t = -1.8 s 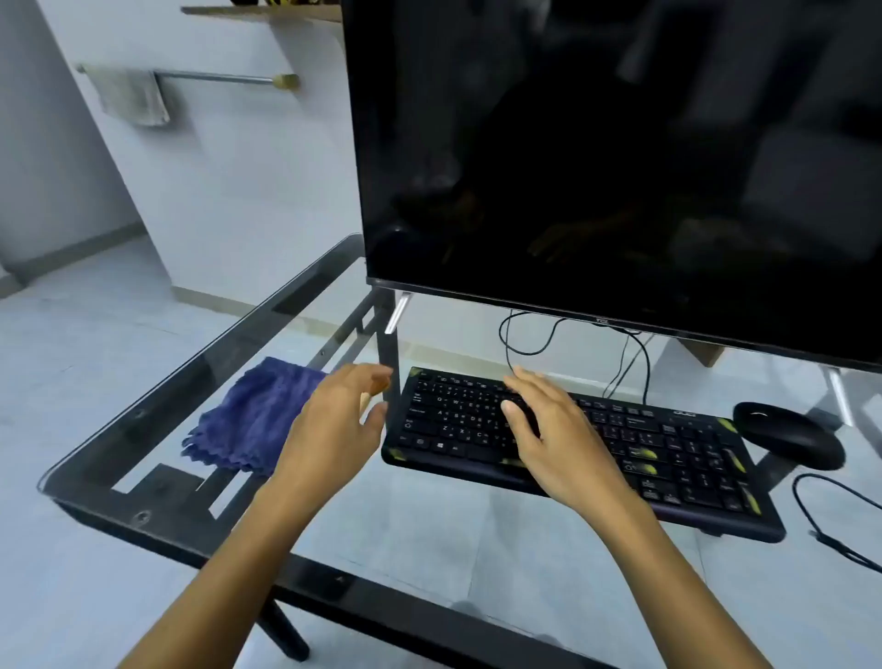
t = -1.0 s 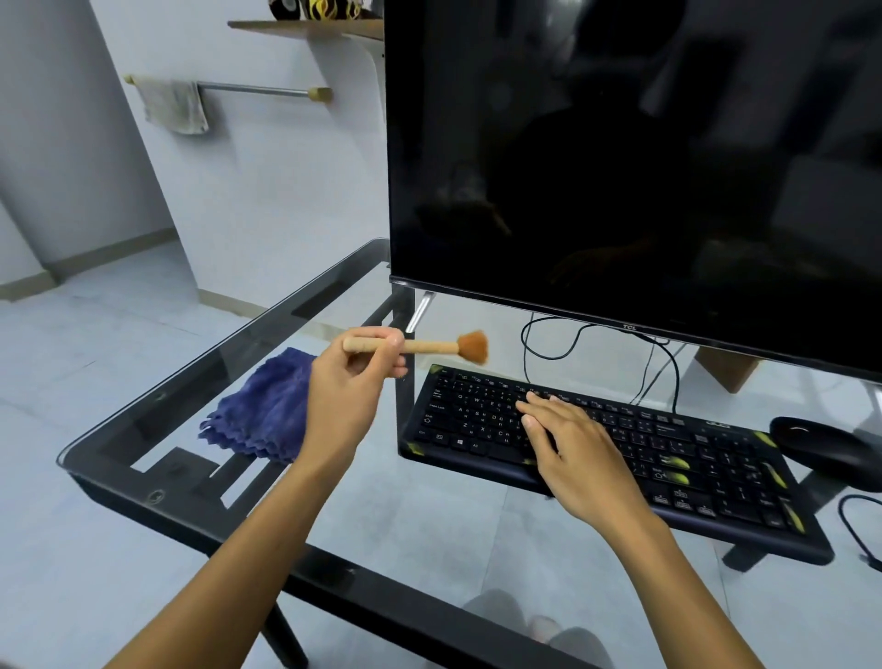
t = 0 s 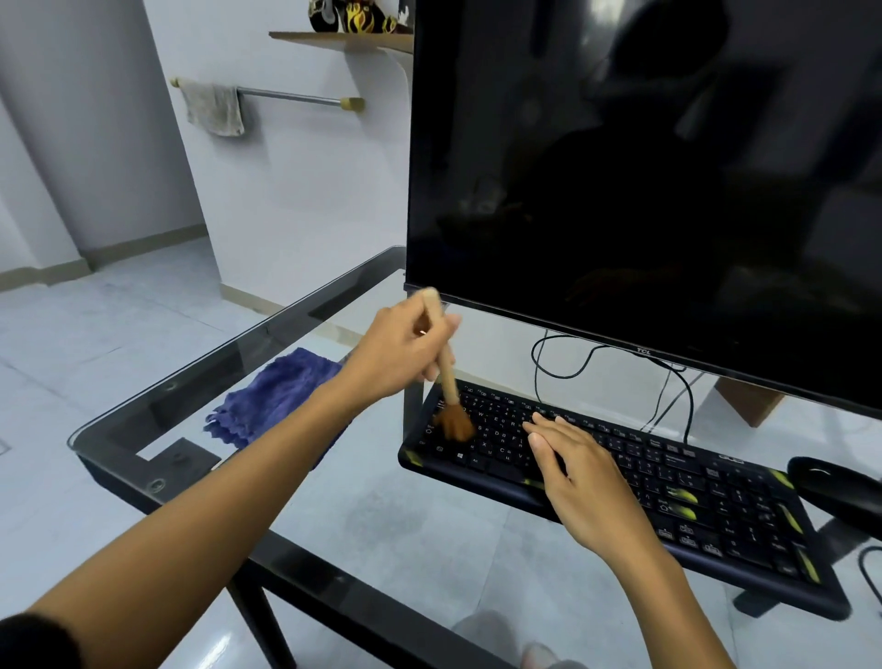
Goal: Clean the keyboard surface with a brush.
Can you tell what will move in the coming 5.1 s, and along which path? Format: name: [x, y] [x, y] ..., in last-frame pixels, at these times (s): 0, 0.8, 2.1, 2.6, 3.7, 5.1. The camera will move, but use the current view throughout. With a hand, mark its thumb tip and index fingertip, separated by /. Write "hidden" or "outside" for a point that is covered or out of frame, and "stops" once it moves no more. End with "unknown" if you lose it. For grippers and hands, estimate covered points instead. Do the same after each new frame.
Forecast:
wooden-handled brush: [445, 364] [484, 363] [548, 404] [578, 405] [558, 356] [737, 460]
left hand: [454, 319]/[436, 339] [500, 341]/[484, 358] [550, 366]/[534, 373] [582, 372]/[567, 377] [574, 348]/[560, 351] [730, 446]/[728, 433]
right hand: [533, 434]/[520, 415] [546, 433]/[528, 418] [586, 493]/[581, 457] [598, 510]/[590, 470] [604, 509]/[595, 471] [721, 585]/[707, 548]

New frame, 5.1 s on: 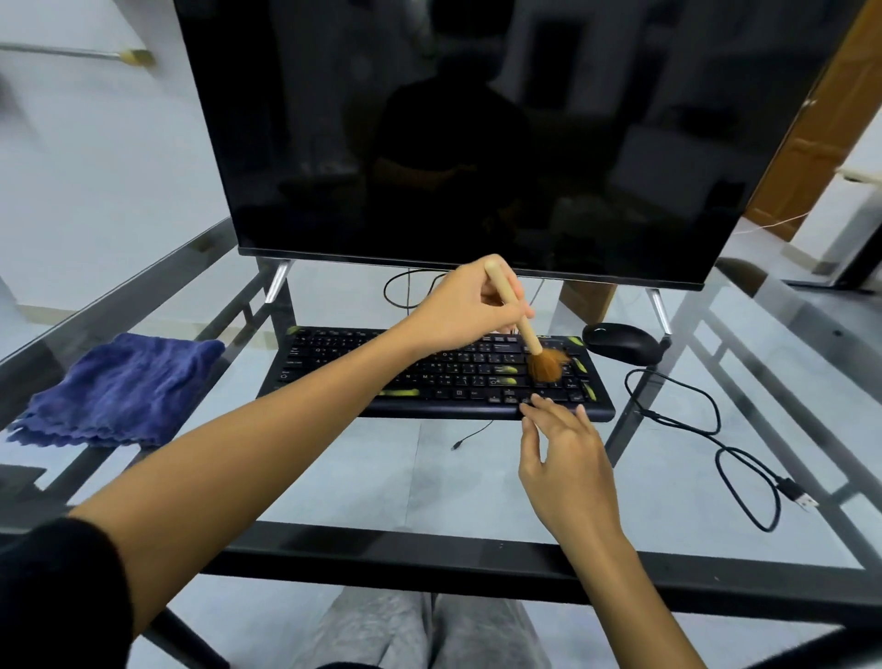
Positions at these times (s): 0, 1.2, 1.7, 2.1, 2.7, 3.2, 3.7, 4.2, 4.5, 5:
wooden-handled brush: [525, 324] [575, 326] [611, 379] [597, 339] [580, 315] [605, 360] [601, 368] [582, 366] [301, 320] [107, 392]
left hand: [519, 315]/[516, 305] [555, 315]/[565, 316] [584, 352]/[599, 356] [575, 326]/[589, 325] [576, 298]/[564, 291] [596, 326]/[583, 325] [591, 343]/[574, 340] [561, 344]/[538, 343] [354, 317]/[337, 322] [211, 398]/[230, 371]
right hand: [530, 418]/[523, 399] [627, 427]/[622, 403] [621, 428]/[619, 400] [621, 428]/[619, 400] [621, 429]/[619, 401] [621, 429]/[620, 400] [621, 429]/[619, 400] [581, 415]/[584, 381] [454, 375]/[457, 339] [290, 394]/[305, 353]

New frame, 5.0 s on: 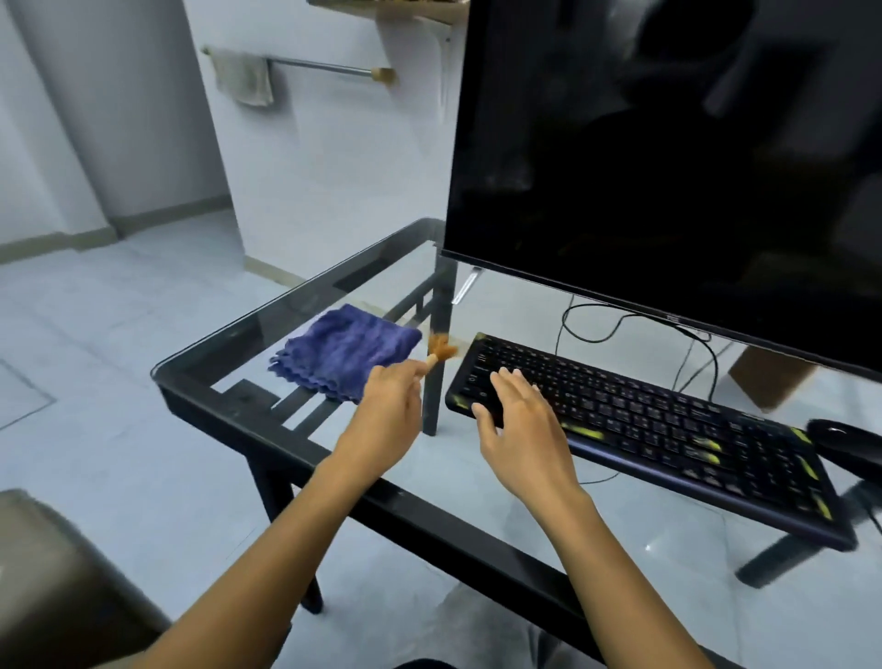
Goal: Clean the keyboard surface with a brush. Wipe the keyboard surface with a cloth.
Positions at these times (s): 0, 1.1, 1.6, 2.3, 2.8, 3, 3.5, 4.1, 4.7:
wooden-handled brush: [416, 372] [402, 397] stops
purple-blue cloth: [345, 352] [392, 331] [503, 347] [492, 351] [468, 395] [453, 401] [457, 403] [545, 416] [514, 407]
left hand: [412, 382]/[428, 361] [389, 317]/[387, 310] [499, 333]/[497, 327] [486, 348]/[492, 336] [468, 410]/[492, 365] [449, 413]/[479, 379] [447, 397]/[484, 372] [540, 432]/[603, 409] [536, 444]/[554, 441]
right hand: [480, 399]/[497, 363] [483, 397]/[499, 364] [485, 403]/[508, 361] [485, 408]/[508, 363] [511, 418]/[538, 371] [511, 421]/[537, 374] [526, 431]/[552, 374] [606, 462]/[636, 409] [610, 466]/[637, 412]

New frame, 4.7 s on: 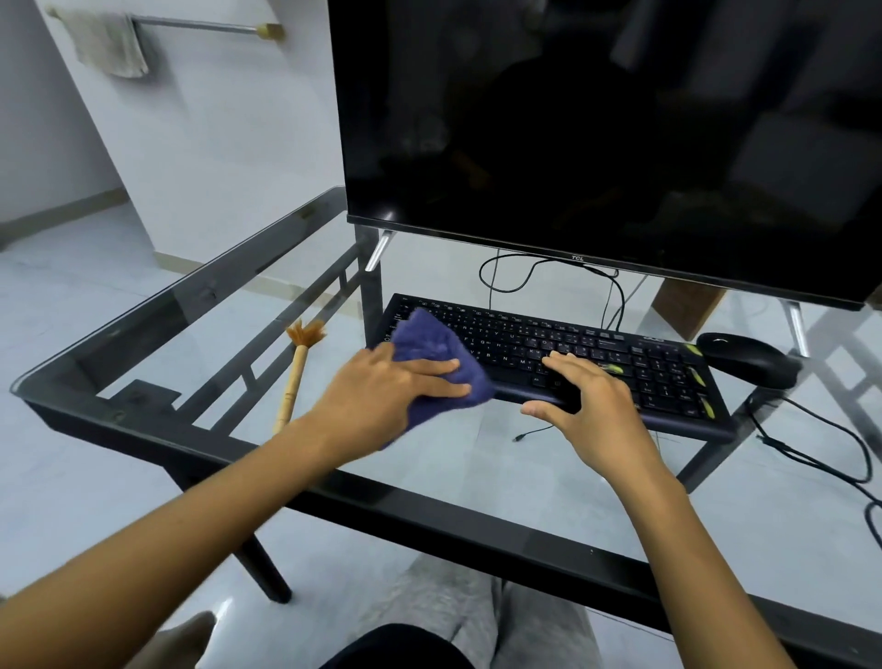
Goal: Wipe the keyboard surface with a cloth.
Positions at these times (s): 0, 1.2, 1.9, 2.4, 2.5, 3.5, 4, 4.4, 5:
purple-blue cloth: [433, 366] [447, 334] [468, 303] [517, 308] [539, 311] [544, 360] [555, 363] [580, 322] [490, 309]
left hand: [445, 396]/[466, 391] [450, 353]/[478, 335] [459, 312]/[500, 295] [500, 309]/[544, 304] [524, 315]/[565, 306] [515, 368]/[574, 379] [519, 377]/[589, 373] [591, 343]/[606, 324] [500, 328]/[516, 304]
right hand: [521, 406]/[543, 351] [522, 402]/[544, 350] [523, 402]/[543, 349] [545, 398]/[569, 343] [590, 403]/[617, 356] [662, 425]/[672, 390] [679, 451]/[652, 389] [682, 443]/[656, 385] [676, 450]/[653, 402]

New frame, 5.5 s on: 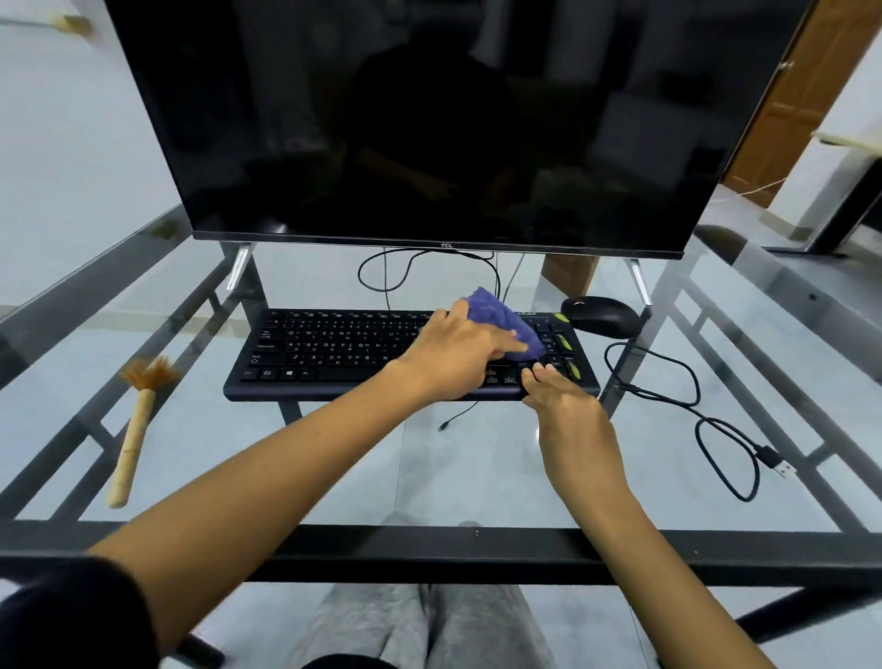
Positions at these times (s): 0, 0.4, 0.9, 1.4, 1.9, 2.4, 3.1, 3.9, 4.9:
purple-blue cloth: [499, 327] [504, 327] [560, 339] [550, 324] [567, 334] [533, 304] [483, 359] [542, 356] [543, 352]
left hand: [480, 341]/[524, 331] [476, 336]/[526, 328] [542, 349]/[594, 343] [537, 343]/[588, 339] [540, 336]/[586, 339] [527, 316]/[559, 300] [433, 393]/[511, 390] [532, 373]/[588, 352] [512, 362]/[582, 357]
right hand: [550, 408]/[525, 359] [545, 406]/[525, 363] [578, 413]/[575, 385] [573, 410]/[566, 377] [573, 411]/[567, 377] [572, 410]/[566, 377] [591, 408]/[583, 376] [603, 410]/[591, 376] [607, 406]/[592, 373]

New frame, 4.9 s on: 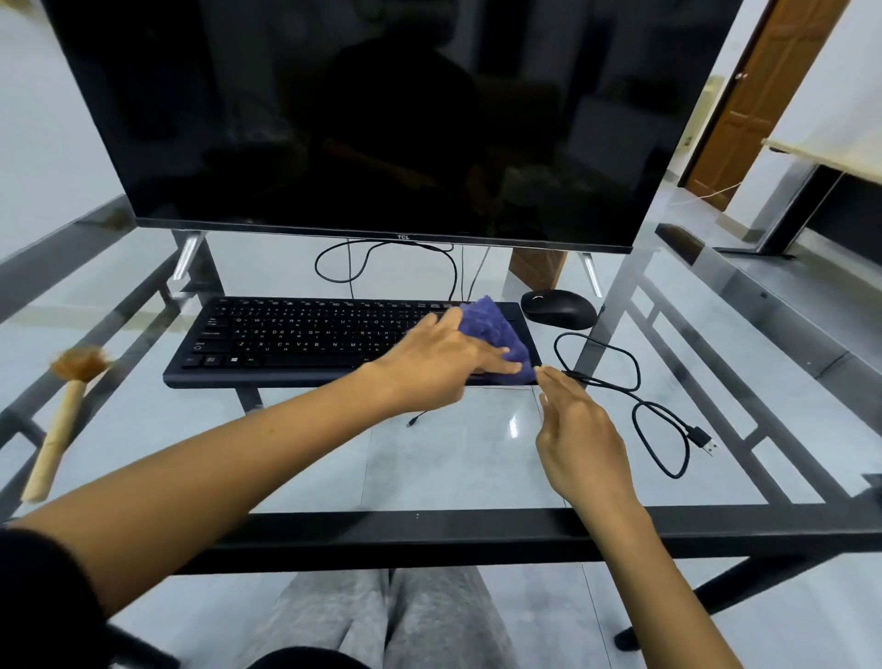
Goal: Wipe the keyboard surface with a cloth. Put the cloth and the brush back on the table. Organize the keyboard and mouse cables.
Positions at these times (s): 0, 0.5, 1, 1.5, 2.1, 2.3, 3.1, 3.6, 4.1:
wooden-handled brush: [61, 423] [61, 423] [61, 423] [61, 423] [61, 423] [61, 423] [129, 318] [170, 313] [142, 328]
purple-blue cloth: [491, 341] [408, 330] [127, 305] [3, 294] [99, 328] [89, 323] [52, 330] stops
left hand: [461, 351]/[529, 346] [389, 323]/[422, 304] [65, 249]/[87, 273] outside [47, 317]/[61, 292] [26, 302]/[37, 286] [133, 312]/[133, 300] [181, 302]/[188, 290] [266, 328]/[229, 313]
right hand: [551, 392]/[539, 361] [458, 345]/[452, 353] [122, 281]/[130, 274] outside/[28, 258] [108, 308]/[142, 303] [100, 305]/[135, 296] [166, 378]/[153, 342] [238, 341]/[241, 311] [496, 341]/[501, 328]

